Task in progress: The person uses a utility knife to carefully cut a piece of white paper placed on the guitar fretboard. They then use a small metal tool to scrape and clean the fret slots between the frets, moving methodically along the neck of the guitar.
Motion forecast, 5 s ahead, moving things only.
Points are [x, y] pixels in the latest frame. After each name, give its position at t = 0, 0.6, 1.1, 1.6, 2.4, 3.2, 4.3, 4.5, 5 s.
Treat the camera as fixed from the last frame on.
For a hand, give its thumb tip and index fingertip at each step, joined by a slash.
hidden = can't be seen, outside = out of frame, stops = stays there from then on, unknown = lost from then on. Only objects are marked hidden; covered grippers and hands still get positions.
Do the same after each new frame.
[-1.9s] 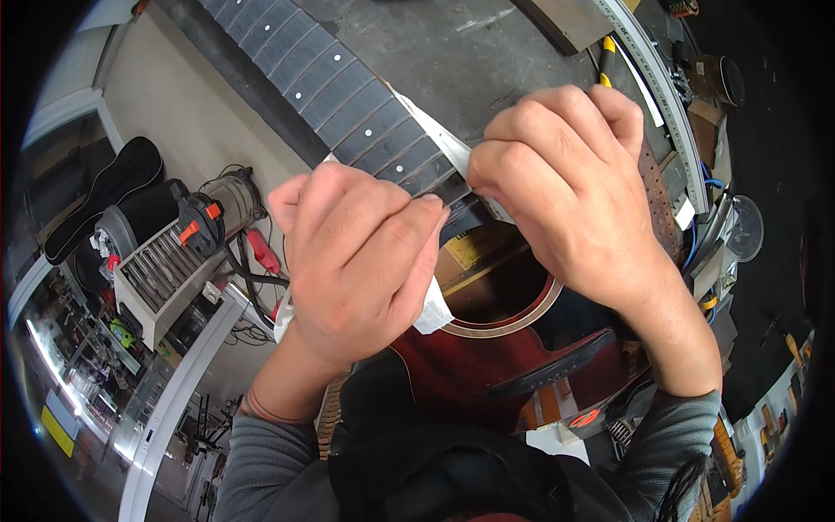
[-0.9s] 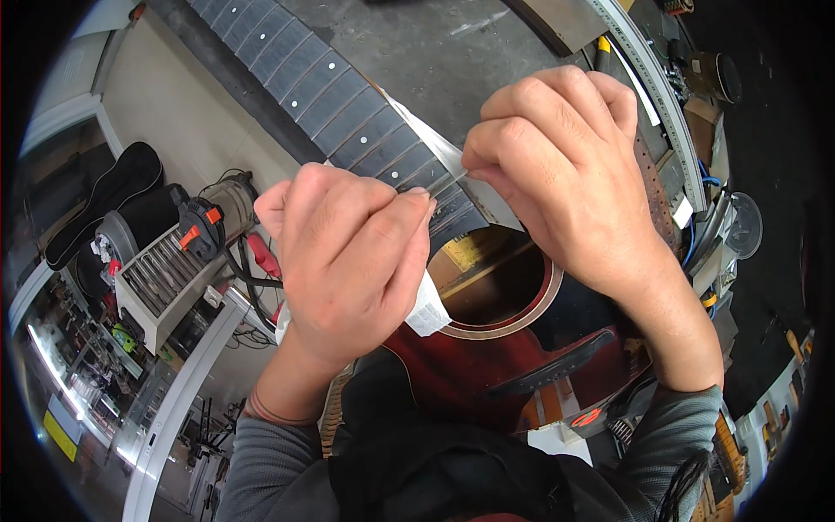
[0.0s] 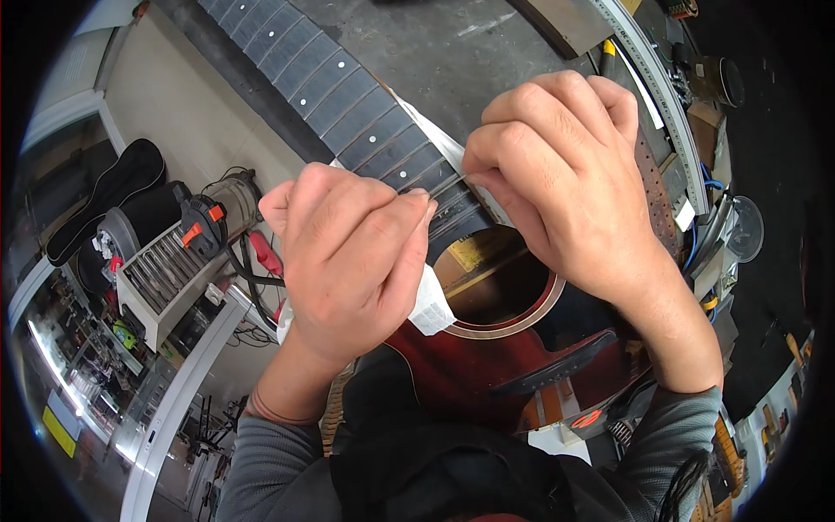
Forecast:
thin metal utility knife blade: [450, 185] [451, 206] [447, 201] [439, 197] [446, 210] [437, 205] [443, 228] [434, 217] [434, 230]
left hand: [422, 222]/[422, 204] [416, 223]/[418, 217] [412, 220]/[413, 217] [408, 221]/[408, 214] [414, 231]/[417, 222] [405, 225]/[409, 218] [403, 245]/[403, 237] [394, 238]/[396, 232] [398, 243]/[401, 240]
right hand: [492, 183]/[486, 161] [493, 197]/[486, 175] [488, 195]/[481, 173] [484, 192]/[474, 167] [485, 204]/[477, 183] [477, 205]/[468, 180] [487, 214]/[477, 195] [484, 206]/[472, 186] [472, 216]/[462, 200]

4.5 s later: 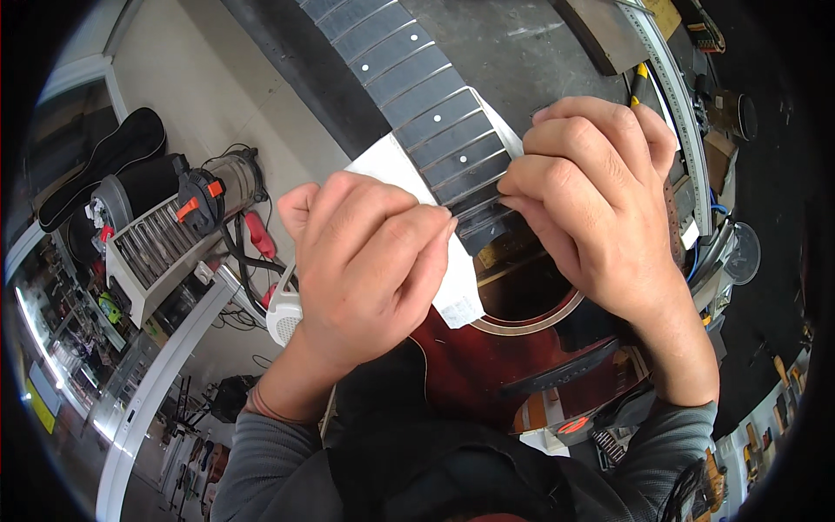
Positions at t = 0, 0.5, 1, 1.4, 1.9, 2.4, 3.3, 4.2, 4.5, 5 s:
thin metal utility knife blade: [479, 207] [477, 220] [477, 214] [484, 219] [466, 214] [468, 218] [470, 226] [462, 208] [468, 223] [463, 219]
right hand: [526, 203]/[523, 181] [513, 211]/[511, 193] [514, 205]/[510, 190] [523, 207]/[518, 192] [503, 208]/[497, 190] [505, 212]/[497, 194] [499, 220]/[496, 204] [499, 202]/[492, 187] [505, 214]/[499, 200] [503, 213]/[495, 199]

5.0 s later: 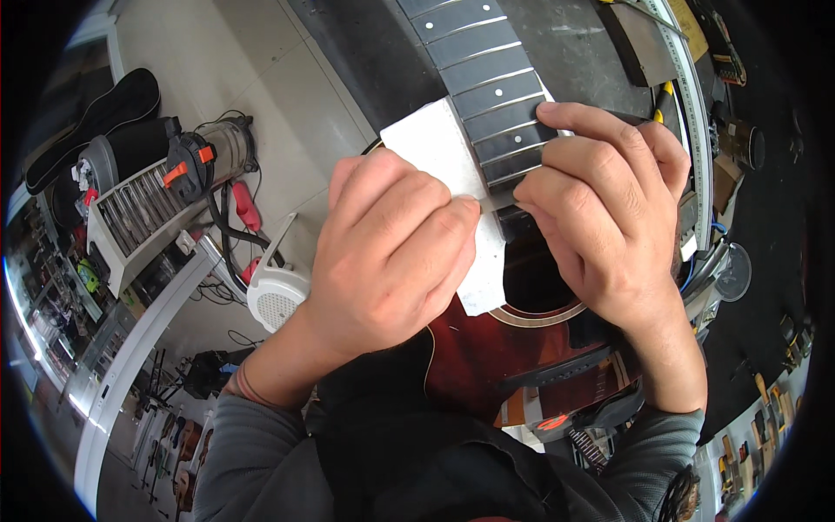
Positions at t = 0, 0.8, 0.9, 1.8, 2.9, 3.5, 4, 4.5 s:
thin metal utility knife blade: [500, 202] [551, 164] [572, 158] [548, 164] [540, 180] [545, 193] [545, 165] [544, 194]
left hand: [447, 213]/[467, 205] [489, 187]/[509, 170] [489, 189]/[510, 170] [500, 190]/[520, 172] [489, 194]/[515, 183] [497, 193]/[525, 190] [496, 176]/[522, 171] [491, 196]/[520, 194]
right hand: [538, 202]/[538, 186] [576, 170]/[586, 142] [593, 166]/[605, 141] [575, 170]/[585, 149] [569, 184]/[578, 159] [572, 198]/[580, 169] [573, 169]/[581, 143] [573, 198]/[584, 168]

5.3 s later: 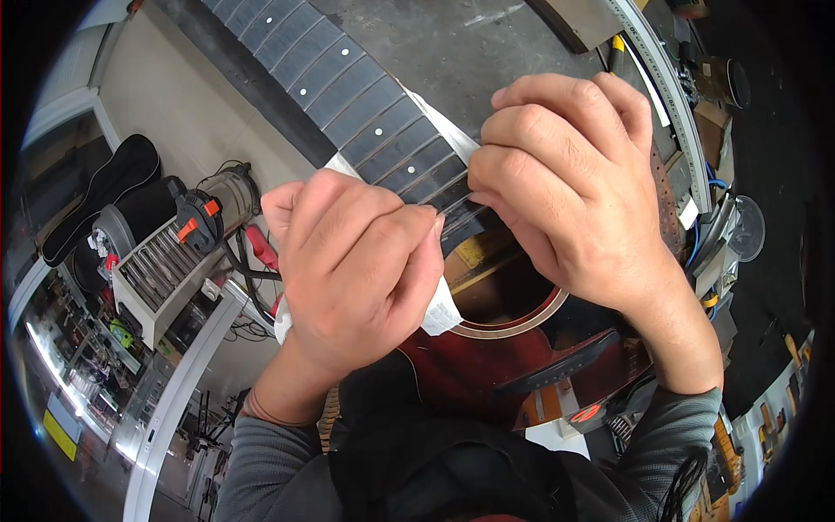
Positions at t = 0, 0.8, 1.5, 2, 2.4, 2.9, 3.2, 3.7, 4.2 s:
thin metal utility knife blade: [458, 204] [447, 194] [448, 216] [449, 182] [441, 227] [435, 216] [427, 207] [430, 225] [424, 218]
left hand: [413, 221]/[425, 218] [412, 220]/[414, 216] [405, 231]/[416, 233] [392, 221]/[398, 219] [401, 240]/[414, 237] [393, 229]/[400, 233] [399, 224]/[401, 228] [389, 238]/[396, 238] [388, 231]/[395, 232]
right hand: [497, 198]/[492, 172] [489, 196]/[485, 170] [483, 212]/[480, 190] [492, 169]/[488, 148] [480, 224]/[473, 198] [469, 208]/[465, 190] [461, 199]/[458, 186] [474, 213]/[463, 200] [461, 209]/[455, 196]

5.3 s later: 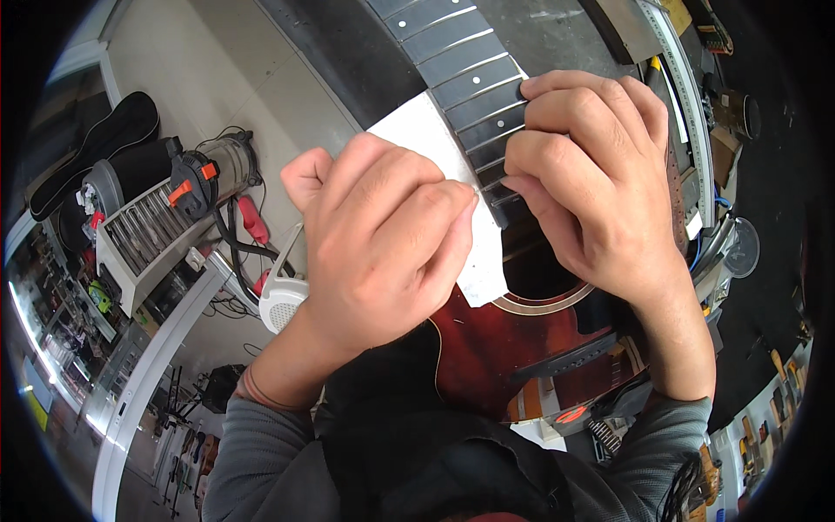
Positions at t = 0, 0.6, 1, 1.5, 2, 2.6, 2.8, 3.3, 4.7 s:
thin metal utility knife blade: [492, 184] [701, 212] [585, 373] [591, 403] [542, 404] [510, 428] [528, 459] [512, 429] [524, 438]
paintbrush with yellow and black handle: hidden hidden hidden hidden outside hidden hidden [596, 214] [574, 168]
left hand: [447, 198]/[460, 199] [304, 253]/[278, 227] [390, 381]/[395, 371] [376, 279]/[384, 255] outside unknown
right hand: [526, 176]/[525, 159] [689, 247]/[695, 240] [579, 398]/[572, 372] [583, 417]/[588, 393] [521, 422]/[534, 395] [488, 443]/[511, 415] [507, 470]/[527, 446] [495, 439]/[511, 417] [503, 447]/[514, 426]

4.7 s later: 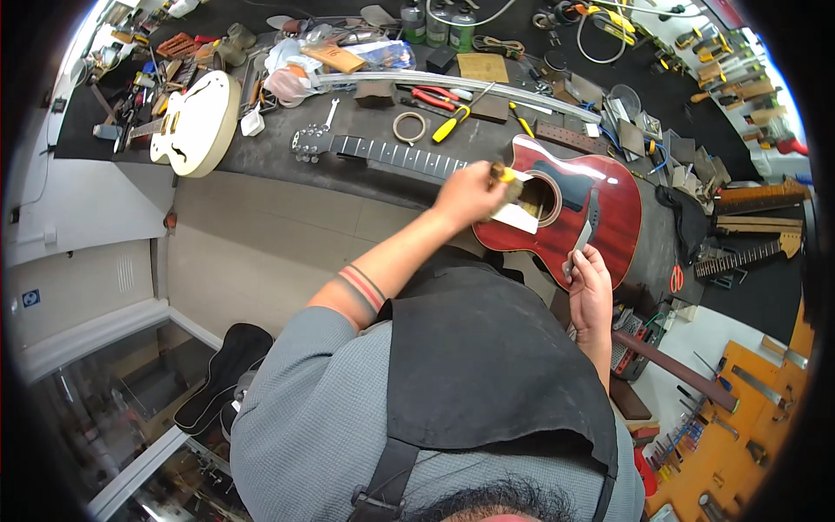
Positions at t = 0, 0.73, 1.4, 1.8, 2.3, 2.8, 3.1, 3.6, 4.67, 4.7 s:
thin metal utility knife blade: [581, 244] [551, 241] [546, 242] [547, 243] [555, 258] [547, 249] [544, 251] [572, 242] [597, 228] [597, 228]
paintbrush with yellow and black handle: [506, 177] [351, 146] [297, 131] [515, 177] [325, 133] [444, 162] [497, 170] [378, 110] [456, 130] [456, 130]
left hand: [500, 182]/[494, 175] [355, 146]/[351, 143] [312, 135]/[307, 140] [516, 181]/[514, 177] [325, 132]/[320, 129] [447, 171]/[446, 167] [495, 175]/[490, 164] [364, 113]/[373, 103] [475, 207]/[492, 195] [474, 208]/[492, 195]
right hand: [577, 252]/[576, 246] [552, 249]/[549, 245] [545, 249]/[544, 243] [544, 249]/[544, 245] [553, 264]/[551, 261] [546, 255]/[544, 252] [542, 257]/[541, 254] [572, 247]/[568, 246] [597, 235]/[597, 242] [597, 235]/[597, 242]

